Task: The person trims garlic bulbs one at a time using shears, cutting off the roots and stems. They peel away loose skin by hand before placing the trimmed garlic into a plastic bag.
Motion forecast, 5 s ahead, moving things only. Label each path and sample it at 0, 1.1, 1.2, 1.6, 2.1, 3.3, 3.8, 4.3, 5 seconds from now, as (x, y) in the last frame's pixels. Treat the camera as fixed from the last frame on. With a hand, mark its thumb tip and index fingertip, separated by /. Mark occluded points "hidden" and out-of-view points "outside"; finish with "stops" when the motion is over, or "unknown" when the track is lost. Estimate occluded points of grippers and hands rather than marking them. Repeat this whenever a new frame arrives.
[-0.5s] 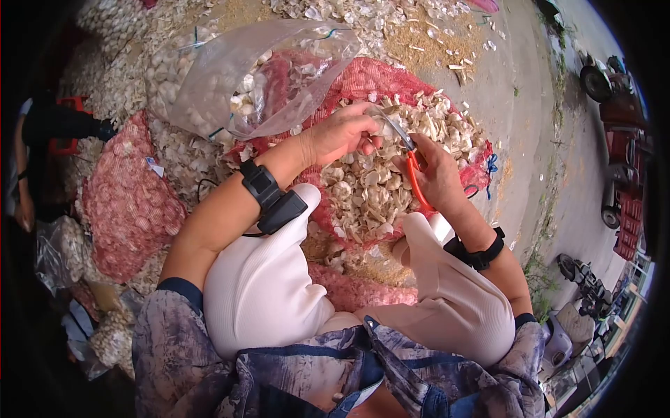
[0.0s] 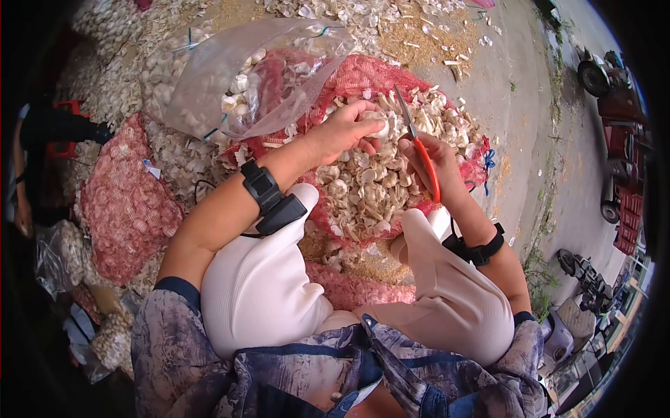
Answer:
shears with orange and yellow handles: (418, 144) (437, 130) (444, 129) (450, 131) (434, 136) (418, 135) (421, 139) (441, 133) (419, 143)
white garlic bulb: (377, 125) (402, 135) (409, 131) (415, 130) (403, 140) (397, 144) (397, 147) (408, 135) (394, 141)
left hand: (382, 122)/(386, 116) (387, 120)/(383, 124) (390, 121)/(387, 120) (407, 131)/(403, 123) (401, 129)/(400, 126) (402, 136)/(396, 141) (404, 134)/(394, 151) (382, 121)/(379, 136) (408, 143)/(394, 148)
right hand: (401, 145)/(403, 154) (422, 142)/(416, 115) (423, 145)/(420, 116) (414, 143)/(425, 116) (398, 155)/(413, 128) (394, 160)/(408, 110) (394, 164)/(407, 122) (405, 151)/(423, 116) (395, 160)/(406, 132)

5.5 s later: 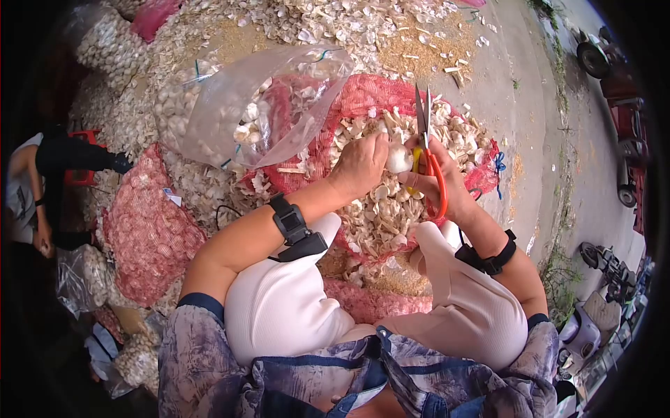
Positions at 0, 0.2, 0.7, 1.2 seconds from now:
right hand: (398, 177)/(407, 149) (403, 170)/(410, 144) (397, 170)/(410, 141) (398, 171)/(417, 128)

